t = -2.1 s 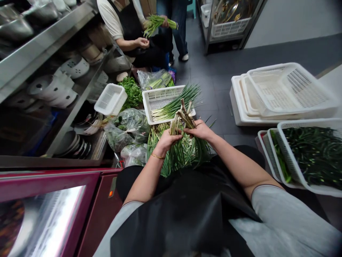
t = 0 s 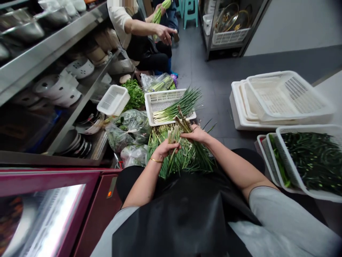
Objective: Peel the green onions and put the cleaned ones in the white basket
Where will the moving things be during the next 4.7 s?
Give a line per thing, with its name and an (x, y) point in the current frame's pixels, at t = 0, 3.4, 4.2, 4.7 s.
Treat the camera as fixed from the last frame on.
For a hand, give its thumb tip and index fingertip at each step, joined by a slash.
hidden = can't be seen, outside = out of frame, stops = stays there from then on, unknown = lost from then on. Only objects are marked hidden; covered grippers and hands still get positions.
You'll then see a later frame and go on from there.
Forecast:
bunch of peeled green onions: (170, 152) hidden (163, 155) (164, 151)
bunch of unpeeled green onions: (194, 141) (185, 135) (182, 144) (190, 140)
right hand: (179, 136)/(187, 137) (174, 123)/(175, 122) (171, 136)/(172, 135) (179, 133)/(179, 129)

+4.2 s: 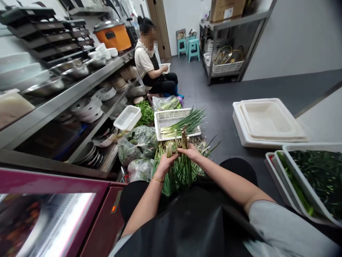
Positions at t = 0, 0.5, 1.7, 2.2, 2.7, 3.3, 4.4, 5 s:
bunch of peeled green onions: (169, 167) (170, 164) (180, 149) (185, 152) (177, 159) (176, 162) (171, 156) (167, 167)
bunch of unpeeled green onions: (186, 157) (193, 153) (210, 161) (207, 156) (200, 152) (189, 158) (192, 157) (212, 143)
left hand: (178, 154)/(176, 154) (179, 152)/(178, 152) (188, 133)/(186, 136) (192, 138)/(189, 141) (186, 147)/(186, 146) (185, 151)/(183, 148) (178, 144)/(179, 140) (175, 161)/(175, 158)
right hand: (177, 149)/(178, 148) (184, 146)/(184, 144) (201, 162)/(205, 164) (198, 154)/(201, 154) (195, 145)/(192, 140) (182, 147)/(183, 145) (181, 151)/(184, 151) (207, 130)/(209, 132)

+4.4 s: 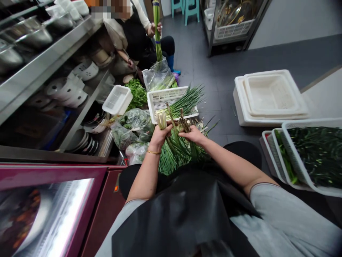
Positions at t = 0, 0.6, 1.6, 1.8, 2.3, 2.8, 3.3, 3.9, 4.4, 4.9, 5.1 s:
bunch of peeled green onions: (167, 139) (164, 150) (165, 144) (167, 145) (168, 144) (168, 145) (169, 147) (162, 149) (166, 149) (163, 147) (170, 141)
bunch of unpeeled green onions: (190, 140) (212, 125) (190, 131) (191, 132) (186, 139) (190, 141) (192, 142) (214, 123) (200, 126) (200, 121) (187, 128)
left hand: (174, 126)/(175, 123) (172, 144)/(171, 141) (175, 134)/(174, 135) (176, 136)/(175, 134) (174, 132)/(172, 132) (177, 136)/(174, 132) (178, 140)/(176, 137) (169, 142)/(170, 140) (174, 141)/(175, 142) (163, 131)/(164, 136) (180, 132)/(177, 131)
right hand: (178, 134)/(181, 133) (207, 109)/(210, 111) (179, 126)/(182, 127) (177, 127)/(181, 128) (174, 137)/(180, 136) (177, 135)/(180, 137) (183, 139)/(188, 138) (203, 113)/(203, 113) (186, 118)/(193, 121) (188, 106)/(188, 108) (179, 115)/(180, 119)

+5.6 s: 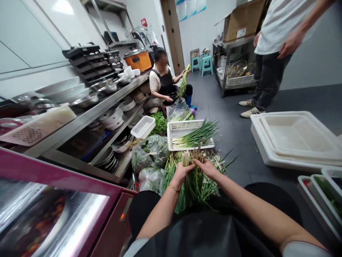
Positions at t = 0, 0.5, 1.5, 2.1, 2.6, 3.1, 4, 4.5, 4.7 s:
bunch of peeled green onions: (186, 175) (185, 169) (184, 175) (180, 178) (189, 176) (179, 173) (185, 171) (184, 172) (174, 169)
bunch of unpeeled green onions: (202, 171) (202, 171) (217, 164) (223, 163) (215, 161) (210, 163) (202, 166) (205, 167) (234, 174)
left hand: (197, 164)/(194, 163) (193, 156)/(190, 158) (194, 170)/(190, 169) (189, 175)/(185, 173) (199, 169)/(198, 171) (188, 162)/(186, 165) (194, 161)/(192, 162) (192, 163)/(190, 162) (180, 159)/(178, 158)
right hand: (192, 159)/(191, 160) (193, 166)/(196, 164) (206, 153)/(209, 155) (209, 146)/(210, 146) (207, 147)/(208, 151) unknown

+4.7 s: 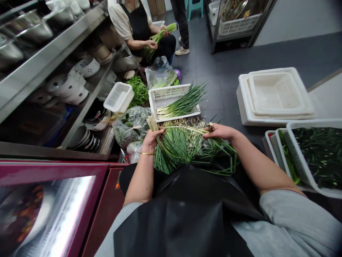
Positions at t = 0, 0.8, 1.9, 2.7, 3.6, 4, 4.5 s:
bunch of peeled green onions: (160, 142) (174, 139) (167, 144) (171, 141) (166, 150) (155, 151) (170, 147)
bunch of unpeeled green onions: (220, 140) (210, 137) (213, 125) (193, 141) (221, 118) (204, 123) (185, 129)
left hand: (165, 131)/(164, 130) (184, 128)/(182, 130) (171, 134)/(171, 137) (179, 129)/(178, 130) (174, 144)/(175, 142) (162, 147)/(162, 146) (178, 141)/(179, 139)
right hand: (202, 138)/(206, 140) (196, 132)/(200, 135) (202, 112)/(203, 113) (182, 138)/(182, 138) (207, 108)/(214, 112) unknown

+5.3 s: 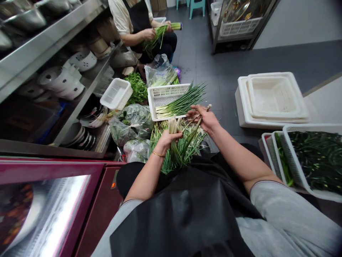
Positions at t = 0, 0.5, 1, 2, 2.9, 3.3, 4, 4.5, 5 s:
bunch of peeled green onions: (173, 143) (172, 141) (168, 143) (170, 147) (170, 147) (166, 145) (180, 143) (176, 143) (172, 151)
bunch of unpeeled green onions: (197, 127) (195, 130) (218, 129) (219, 118) (194, 129) (203, 125) (190, 125) (189, 135) (233, 118)
left hand: (183, 134)/(180, 132) (181, 134)/(179, 133) (175, 137)/(174, 137) (176, 140)/(179, 138) (179, 139)/(177, 139) (172, 137)/(171, 138) (189, 136)/(186, 132) (183, 133)/(180, 132) (178, 145)/(178, 143)
right hand: (194, 104)/(191, 109) (186, 125)/(192, 127) (202, 114)/(205, 115) (203, 106)/(204, 106) (184, 125)/(187, 126) (193, 119)/(197, 121) (190, 101)/(184, 108) (184, 131)/(186, 133) (220, 94)/(218, 103)

